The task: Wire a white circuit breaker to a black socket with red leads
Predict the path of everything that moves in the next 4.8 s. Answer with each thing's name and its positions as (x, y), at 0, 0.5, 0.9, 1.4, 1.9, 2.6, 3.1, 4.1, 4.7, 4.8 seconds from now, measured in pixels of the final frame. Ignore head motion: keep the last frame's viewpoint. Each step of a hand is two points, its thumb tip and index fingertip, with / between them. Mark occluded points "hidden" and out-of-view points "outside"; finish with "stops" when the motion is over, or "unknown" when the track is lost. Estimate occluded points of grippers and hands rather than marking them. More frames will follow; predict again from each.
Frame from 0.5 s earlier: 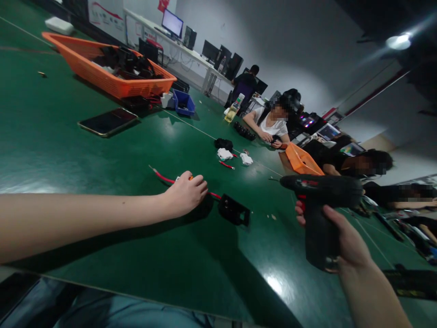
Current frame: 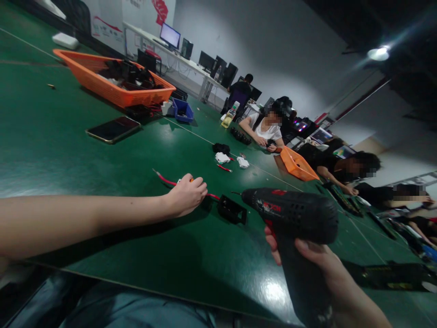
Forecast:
black cordless screwdriver: (300, 235) (285, 230) (284, 229) (287, 229) (288, 233) (289, 222) (295, 228) (299, 227) (305, 229) (305, 229)
right hand: (292, 237)/(271, 227) (278, 227)/(264, 225) (277, 225)/(263, 222) (282, 225)/(265, 224) (281, 229)/(268, 230) (279, 220)/(264, 225) (283, 212)/(270, 221) (285, 207)/(272, 221) stops

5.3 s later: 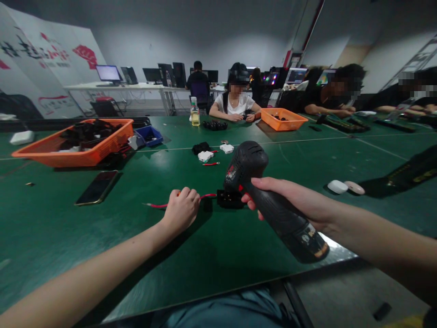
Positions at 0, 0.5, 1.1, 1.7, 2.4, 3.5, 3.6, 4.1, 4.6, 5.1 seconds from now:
black cordless screwdriver: (265, 191) (266, 174) (253, 174) (259, 176) stops
left hand: (197, 201)/(195, 202) (196, 200)/(195, 203) (197, 200)/(196, 202) (197, 200)/(196, 202) (197, 200)/(196, 203) (199, 199)/(199, 198) (199, 200)/(202, 195) (235, 244)/(239, 242) (207, 249)/(213, 248) (201, 242)/(205, 239)
right hand: (249, 178)/(247, 195) (254, 171)/(256, 177) (252, 181)/(262, 179) (243, 209)/(238, 186) (242, 205)/(234, 187) (237, 203)/(229, 185) (236, 203)/(229, 185) (238, 206)/(233, 179) (240, 203)/(234, 178) (211, 263)/(224, 250)

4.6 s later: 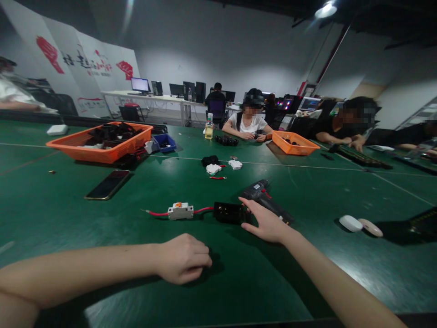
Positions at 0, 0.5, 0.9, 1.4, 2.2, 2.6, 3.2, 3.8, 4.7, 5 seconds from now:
left hand: (202, 269)/(209, 270) (197, 260)/(201, 257) (198, 263)/(184, 263) (196, 268)/(181, 266) (200, 261)/(187, 261) (197, 268)/(184, 265) (195, 270)/(183, 267) (198, 264)/(183, 264) (199, 264)/(186, 263) (200, 265)/(190, 262)
right hand: (243, 224)/(240, 197) (204, 287)/(220, 274) (205, 266)/(214, 261) (213, 274)/(223, 268) (209, 271)/(224, 267) (212, 270)/(225, 268) (210, 278)/(222, 269) (210, 270)/(222, 268) (208, 269)/(222, 266) (208, 266)/(219, 263)

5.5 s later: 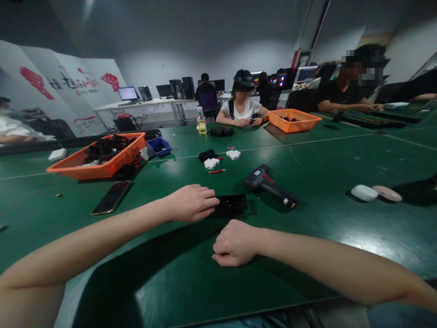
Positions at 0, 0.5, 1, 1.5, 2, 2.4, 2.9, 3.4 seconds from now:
left hand: (213, 212)/(216, 205) (191, 214)/(183, 207) (193, 213)/(185, 211) (192, 214)/(186, 211) (195, 212)/(188, 210) (197, 215)/(195, 202) (232, 281)/(250, 247) (231, 270)/(248, 244)
right hand: (216, 258)/(227, 254) (217, 256)/(228, 254) (216, 256)/(228, 253) (216, 256)/(227, 253) (216, 255)/(228, 253) (216, 256)/(228, 253) (215, 280)/(199, 269) (218, 276)/(206, 272)

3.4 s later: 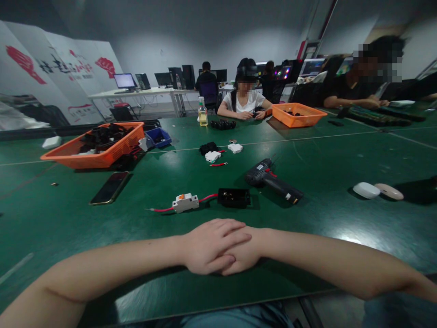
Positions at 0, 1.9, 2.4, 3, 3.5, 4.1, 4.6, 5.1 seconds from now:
left hand: (234, 263)/(251, 238) (225, 282)/(235, 264) unknown
right hand: (219, 268)/(207, 264) (222, 280)/(207, 260) (223, 280)/(207, 263) (220, 271)/(197, 251) (214, 247)/(214, 246) (214, 251)/(224, 249) stops

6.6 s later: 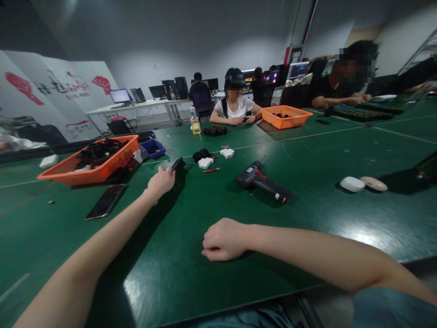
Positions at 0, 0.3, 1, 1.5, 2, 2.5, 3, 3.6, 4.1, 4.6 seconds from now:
black socket: (178, 166) (174, 164) (167, 165) (163, 166) (164, 163) (164, 165) (163, 164) (163, 162) stops
left hand: (176, 171)/(171, 173) (172, 169)/(169, 172) (166, 169)/(162, 174) (163, 170)/(158, 174) (169, 167)/(160, 161) (168, 173)/(166, 162) (164, 174)/(165, 162) stops
right hand: (205, 255)/(216, 253) (204, 255)/(216, 253) (203, 255)/(217, 252) (203, 256)/(216, 253) (204, 255)/(217, 253) (203, 250)/(215, 249) (229, 185)/(229, 176) (235, 177)/(234, 177) (237, 170)/(235, 173) (236, 170)/(236, 173)

